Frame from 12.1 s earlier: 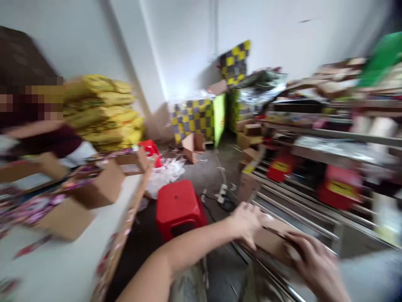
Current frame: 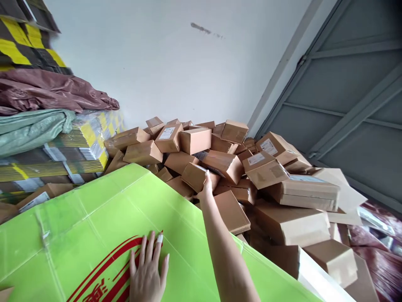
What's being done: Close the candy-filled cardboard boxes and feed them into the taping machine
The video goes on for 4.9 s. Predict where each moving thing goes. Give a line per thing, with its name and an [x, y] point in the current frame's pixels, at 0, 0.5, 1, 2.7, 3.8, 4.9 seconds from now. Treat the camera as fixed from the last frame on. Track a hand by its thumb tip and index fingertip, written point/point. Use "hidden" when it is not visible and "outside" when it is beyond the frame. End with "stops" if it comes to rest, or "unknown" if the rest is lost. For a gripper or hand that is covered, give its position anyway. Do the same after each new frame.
large green sheet with red logo: [119, 260] [119, 260] [119, 260] [119, 260] [119, 260] outside
left hand: [165, 255]/[160, 234] [166, 255]/[161, 234] [167, 257]/[161, 234] outside outside outside

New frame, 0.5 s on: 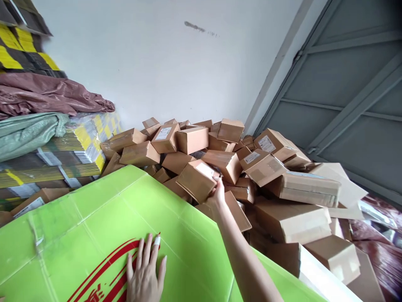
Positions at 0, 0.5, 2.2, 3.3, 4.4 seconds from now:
large green sheet with red logo: [116, 260] [116, 260] [116, 260] [116, 260] outside
left hand: [163, 256]/[157, 235] [165, 258]/[157, 235] outside outside outside

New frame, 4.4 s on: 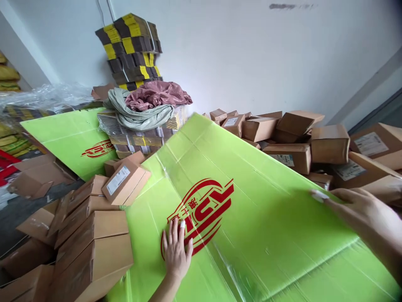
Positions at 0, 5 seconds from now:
large green sheet with red logo: [220, 218] [203, 255]

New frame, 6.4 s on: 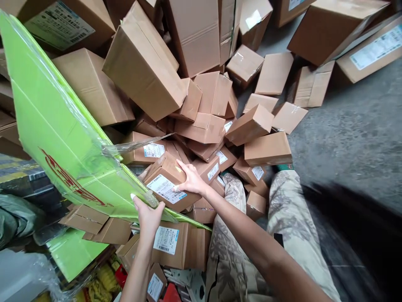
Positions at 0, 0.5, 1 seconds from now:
sealed box with blue-and-white shipping label: [168, 185] [169, 179] [181, 178]
right hand: [173, 192]/[178, 159] [166, 188]/[179, 160] [179, 177]/[195, 162]

